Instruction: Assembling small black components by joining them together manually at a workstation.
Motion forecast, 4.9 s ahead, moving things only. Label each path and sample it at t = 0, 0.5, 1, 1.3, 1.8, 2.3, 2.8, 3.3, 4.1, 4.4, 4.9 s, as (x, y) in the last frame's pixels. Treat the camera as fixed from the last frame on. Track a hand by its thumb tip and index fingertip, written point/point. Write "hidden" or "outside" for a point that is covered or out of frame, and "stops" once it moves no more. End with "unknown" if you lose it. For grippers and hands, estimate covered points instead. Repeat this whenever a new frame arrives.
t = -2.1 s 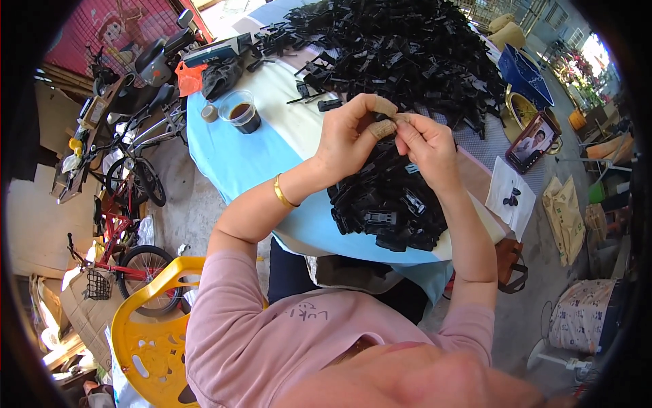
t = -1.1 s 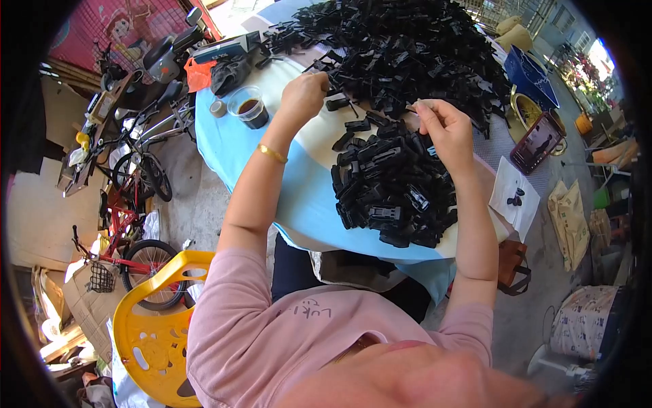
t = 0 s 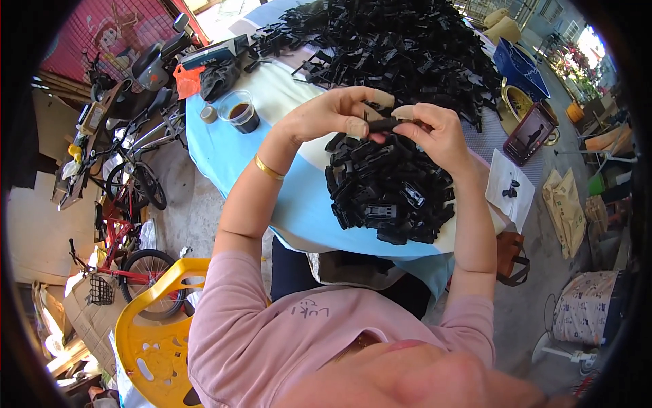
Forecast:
small metal tool with blue handle: (410, 121) (405, 112) (408, 158) (406, 161) (400, 117) (417, 142) (400, 121) (422, 150) (389, 127) (402, 116) (418, 150)
small black plastic part: (383, 124) (375, 102) (378, 106) (375, 115) (385, 123) (393, 132) (385, 108) (390, 116) hidden hidden hidden
small black plastic part: hidden hidden hidden hidden hidden hidden hidden hidden (367, 96) (387, 106) (389, 104)
left hand: (371, 128)/(388, 102) (384, 123)/(394, 97) (391, 122)/(389, 104) (388, 125)/(385, 108) (387, 135)/(400, 94) (394, 139)/(388, 132) (391, 125)/(389, 100) (393, 134)/(394, 101) (377, 106)/(369, 86) (388, 117)/(393, 94) (390, 120)/(390, 91)
right hand: (400, 130)/(398, 116) (411, 108)/(407, 102) (396, 119)/(386, 115) (396, 118)/(385, 119) (392, 126)/(398, 111) (402, 129)/(396, 119) (402, 117)/(396, 119) (414, 109)/(406, 115) (384, 135)/(389, 121) (388, 124)/(396, 111) (409, 109)/(402, 110)

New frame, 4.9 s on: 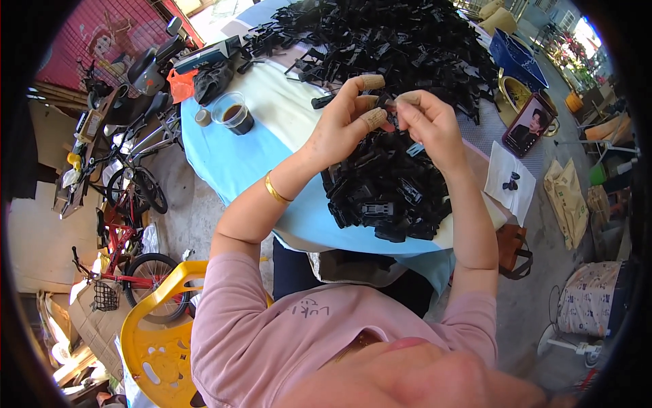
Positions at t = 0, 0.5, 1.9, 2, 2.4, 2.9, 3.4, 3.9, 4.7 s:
small metal tool with blue handle: (413, 145) (405, 152) (407, 154) (405, 155) (428, 134) (397, 105) (396, 112) (410, 144) (403, 152)
small black plastic part: (381, 99) (370, 113) (370, 101) (368, 106) hidden hidden hidden hidden hidden
small black plastic part: (322, 101) (322, 101) (322, 101) (322, 101) (328, 95) (334, 89) (384, 101) (377, 101) (363, 115)
left hand: (383, 115)/(381, 85) (378, 115)/(376, 102) (381, 115)/(379, 92) (380, 117)/(378, 98) (373, 117)/(378, 76) (334, 91)/(335, 76) (376, 102)/(377, 82) (380, 121)/(377, 82) (377, 116)/(374, 96)
right hand: (401, 103)/(394, 104) (389, 113)/(381, 117) (391, 114)/(379, 108) (389, 114)/(376, 109) (421, 96)/(410, 95) (390, 110)/(391, 97) (385, 118)/(391, 117) (399, 103)/(392, 109) (387, 116)/(380, 120)

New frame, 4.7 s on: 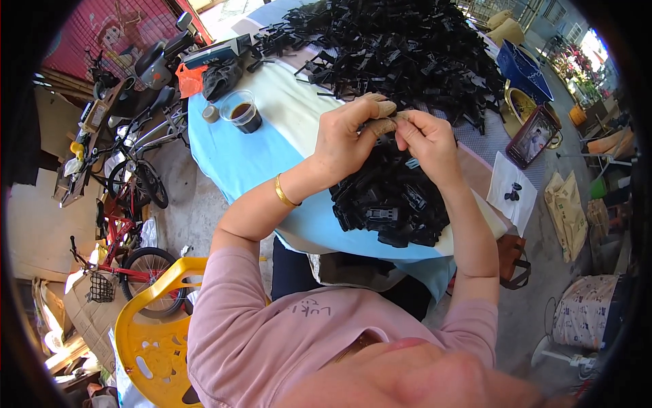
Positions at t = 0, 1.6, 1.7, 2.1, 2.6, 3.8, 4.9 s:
small metal tool with blue handle: (411, 159) (411, 161) (411, 162) (435, 136) (413, 102) (404, 127) (413, 155)
small black plastic part: hidden hidden hidden hidden (372, 102) (389, 101) (391, 102)
left hand: (387, 122)/(386, 102) (390, 126)/(387, 106) (389, 126)/(387, 103) (363, 86)/(358, 73) (372, 112)/(375, 93) (380, 100)/(393, 83) (389, 116)/(392, 93)
right hand: (397, 123)/(390, 126) (400, 120)/(390, 119) (400, 119)/(390, 119) (435, 94)/(425, 95) (403, 110)/(407, 100) (397, 126)/(401, 123) (406, 114)/(397, 113)

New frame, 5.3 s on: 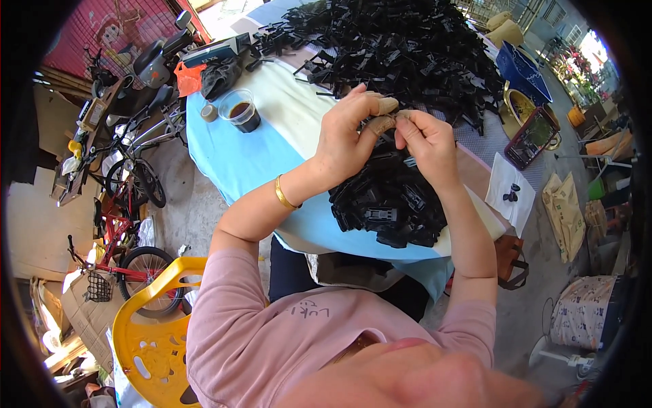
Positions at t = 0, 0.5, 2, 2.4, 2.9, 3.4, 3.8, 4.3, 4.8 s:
small metal tool with blue handle: (398, 120) (407, 120) (410, 162) (426, 96) (411, 101) (403, 115) (422, 148) (429, 146) (419, 151)
small black plastic part: (377, 116) (380, 103) (378, 115) hidden hidden hidden hidden hidden hidden
small black plastic part: hidden hidden hidden hidden (382, 87) (386, 104) (402, 104) (408, 93) (395, 99)
left hand: (384, 116)/(386, 100) (369, 91)/(385, 81) (388, 127)/(387, 106) (374, 101)/(372, 92) (382, 93)/(376, 80) (390, 89)/(392, 84) (409, 134)/(410, 83) (404, 106)/(408, 76) (405, 107)/(402, 89)
right hand: (398, 121)/(391, 122) (400, 124)/(407, 118) (398, 119)/(389, 121) (429, 94)/(427, 94) (409, 110)/(410, 95) (405, 119)/(407, 111) (412, 112)/(402, 113) (426, 101)/(415, 100) (415, 108)/(405, 109)

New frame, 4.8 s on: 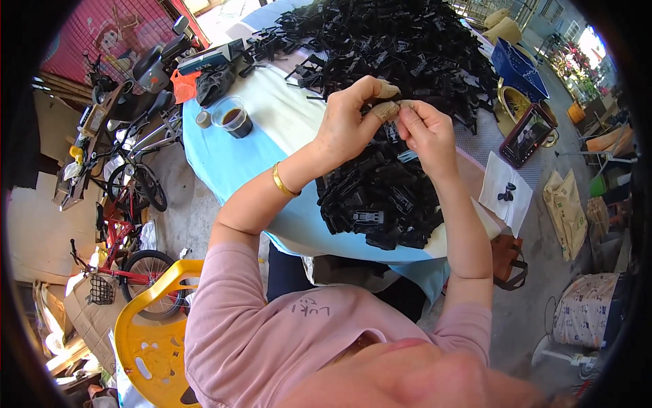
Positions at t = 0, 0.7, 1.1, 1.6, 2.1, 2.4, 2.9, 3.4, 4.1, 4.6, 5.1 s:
small metal tool with blue handle: (406, 152) (418, 108) (412, 149) (408, 152) (401, 116) (401, 124) (398, 119) (404, 129) (414, 146) (407, 151) (421, 110)
small black plastic part: (381, 101) (398, 112) (390, 99) (381, 106) (381, 111) hidden hidden hidden hidden hidden hidden
small black plastic part: hidden hidden hidden hidden hidden hidden (363, 99) (372, 98) (390, 95) (377, 101) (393, 108)
left hand: (391, 108)/(387, 91) (399, 116)/(409, 93) (396, 112)/(400, 88) (390, 114)/(392, 98) (379, 122)/(398, 112) (384, 155)/(406, 146) (366, 108)/(365, 84) (395, 94)/(407, 87) (394, 107)/(392, 86) (390, 109)/(390, 88) (387, 99)/(398, 87)
right hand: (401, 108)/(391, 110) (405, 111)/(411, 101) (406, 106)/(395, 104) (401, 108)/(390, 106) (392, 119)/(404, 113) (390, 127)/(396, 123) (388, 122)/(395, 113) (399, 94)/(399, 93) (404, 104)/(396, 105) (400, 105)/(390, 109) (406, 112)/(411, 107)

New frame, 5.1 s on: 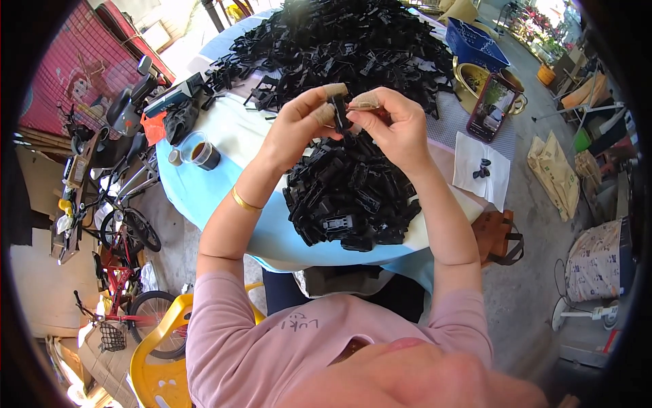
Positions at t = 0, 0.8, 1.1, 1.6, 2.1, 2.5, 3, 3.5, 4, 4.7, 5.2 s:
small metal tool with blue handle: (365, 108) (369, 154) (370, 149) (380, 135) (348, 109) (343, 119) (371, 147) (371, 150) (355, 107) (377, 144) (370, 149)
small black plastic part: (339, 112) (330, 107) (325, 110) (353, 177) stops
small black plastic part: hidden hidden hidden hidden (321, 94) (331, 91) (343, 108) (333, 102) (334, 116) (344, 117) (334, 106)
left hand: (331, 105)/(343, 90) (338, 118)/(337, 97) (342, 119)/(337, 100) (323, 118)/(344, 110) (315, 86)/(318, 78) (332, 104)/(333, 82) (352, 123)/(350, 93) (341, 115)/(338, 93) (346, 130)/(337, 84) (347, 130)/(339, 123) (341, 119)/(338, 100)
right hand: (350, 114)/(354, 108) (347, 112)/(339, 113) (350, 109)/(343, 108) (361, 93)/(360, 96) (341, 117)/(341, 100) (340, 120)/(342, 114) (354, 102)/(351, 104) (348, 110)/(339, 110) (344, 119)/(345, 105) (354, 119)/(347, 107) (352, 109)/(346, 112)

